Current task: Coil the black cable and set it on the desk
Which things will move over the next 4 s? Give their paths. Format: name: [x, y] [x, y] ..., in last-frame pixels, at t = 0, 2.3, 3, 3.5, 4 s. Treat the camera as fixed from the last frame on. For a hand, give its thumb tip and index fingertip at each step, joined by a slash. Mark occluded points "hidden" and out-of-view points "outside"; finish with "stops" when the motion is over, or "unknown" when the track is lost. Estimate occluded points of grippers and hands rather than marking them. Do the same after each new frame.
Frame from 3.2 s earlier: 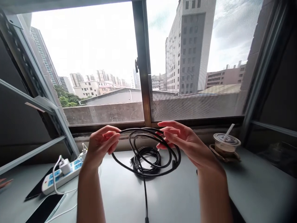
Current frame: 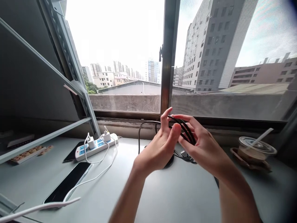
black cable: [179, 136] [245, 178] [215, 124] [183, 130] [184, 118]
left hand: [177, 125]/[171, 108] [207, 153]/[204, 160] [194, 131]/[200, 136] [168, 117]/[165, 118] unknown
right hand: [176, 137]/[174, 118] [284, 172]/[258, 163] [247, 132]/[237, 123] [194, 126]/[202, 100] [193, 127]/[188, 106]

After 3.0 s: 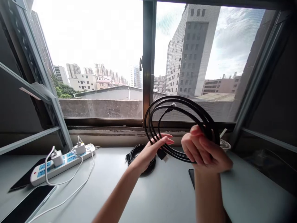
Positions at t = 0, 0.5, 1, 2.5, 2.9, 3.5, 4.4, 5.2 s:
black cable: [181, 129] [156, 136] [150, 126] [147, 143] [183, 166] [153, 209] [157, 182] [147, 180]
left hand: [167, 136]/[173, 140] [143, 125]/[141, 125] unknown
right hand: [198, 136]/[189, 129] [164, 132]/[171, 108] [159, 134]/[154, 115] [148, 133]/[151, 123] [175, 151]/[182, 137] [148, 177]/[149, 160] [165, 166]/[161, 158] [162, 171]/[157, 165]

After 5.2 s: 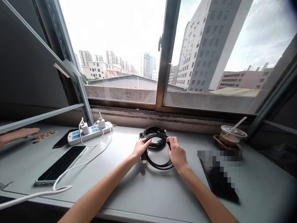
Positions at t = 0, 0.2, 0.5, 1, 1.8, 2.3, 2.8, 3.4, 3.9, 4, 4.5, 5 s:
black cable: [159, 152] [158, 152] [158, 156] [158, 154] [154, 152] [155, 156] [156, 158] [157, 155] [156, 155] [156, 154] [154, 155] [151, 154]
left hand: [153, 138]/[150, 144] [152, 137]/[149, 144] [153, 139]/[146, 150] unknown
right hand: [172, 147]/[167, 142] [171, 148]/[165, 143] [168, 148]/[164, 143] [164, 146]/[164, 144] [165, 152]/[164, 147] [165, 153]/[161, 149] [166, 148]/[164, 144] [163, 148]/[164, 140] [164, 149]/[163, 143] [163, 148]/[163, 143] [163, 148]/[162, 145] [164, 145]/[162, 144]

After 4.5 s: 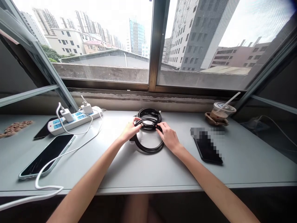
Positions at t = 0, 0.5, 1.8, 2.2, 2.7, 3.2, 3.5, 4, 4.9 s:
black cable: [149, 136] [146, 136] [150, 127] [150, 119] [148, 119] stops
right hand: [157, 129]/[156, 127] [159, 126]/[157, 126] [158, 127]/[162, 116] [159, 117]/[161, 112] [159, 117]/[159, 115] [165, 118]/[163, 117] [163, 124]/[162, 122] [161, 125]/[164, 120] [161, 124]/[164, 119]

